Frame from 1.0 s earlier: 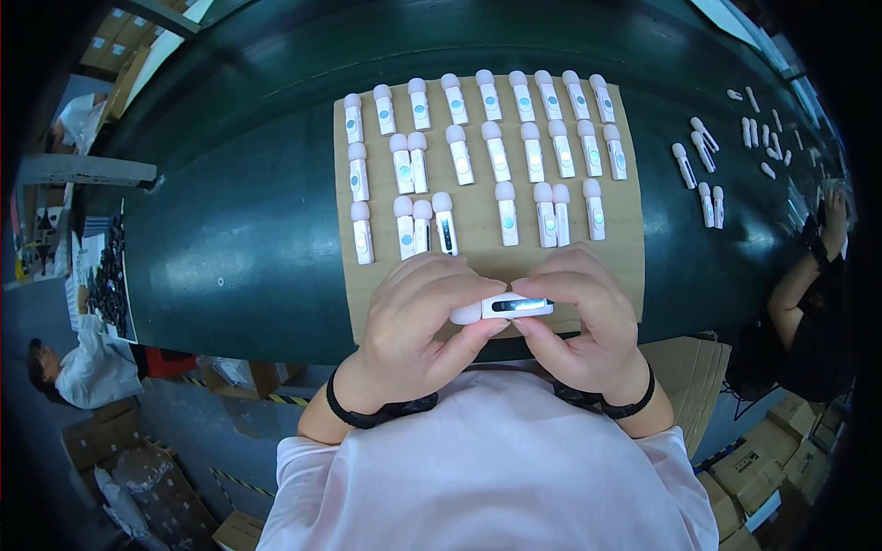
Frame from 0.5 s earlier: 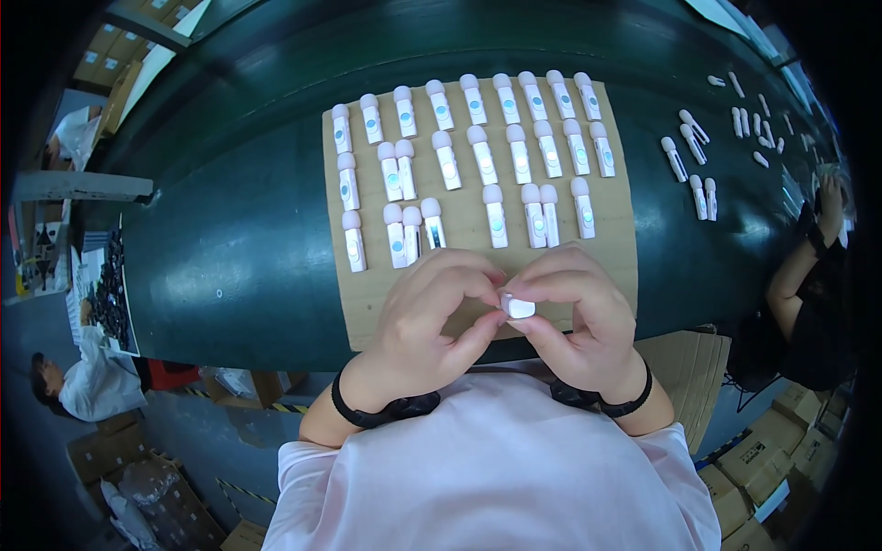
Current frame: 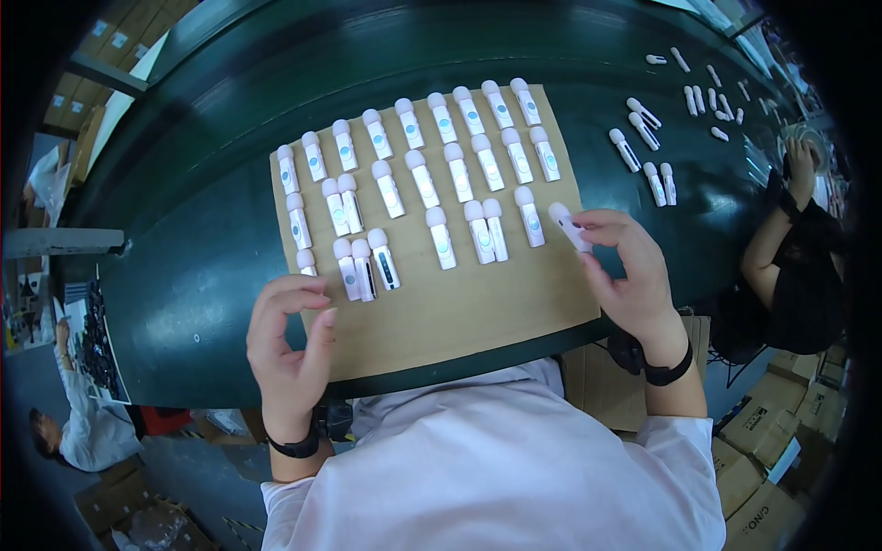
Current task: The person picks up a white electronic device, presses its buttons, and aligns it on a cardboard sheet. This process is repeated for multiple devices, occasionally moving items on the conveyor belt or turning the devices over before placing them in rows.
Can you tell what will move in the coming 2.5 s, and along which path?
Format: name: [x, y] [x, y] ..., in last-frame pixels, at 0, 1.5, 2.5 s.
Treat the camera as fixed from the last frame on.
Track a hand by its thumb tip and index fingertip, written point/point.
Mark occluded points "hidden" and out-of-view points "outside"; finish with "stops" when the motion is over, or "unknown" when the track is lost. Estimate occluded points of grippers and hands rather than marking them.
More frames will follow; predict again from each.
white wand-shaped electronic device: [571, 229] [546, 212] [546, 212]
white wand-shaped electronic device: [384, 259] [377, 254] [405, 254]
left hand: [333, 313]/[320, 303] [380, 317]/[370, 286] unknown
right hand: [585, 253]/[589, 241] [422, 295]/[387, 269] [434, 295]/[426, 271]

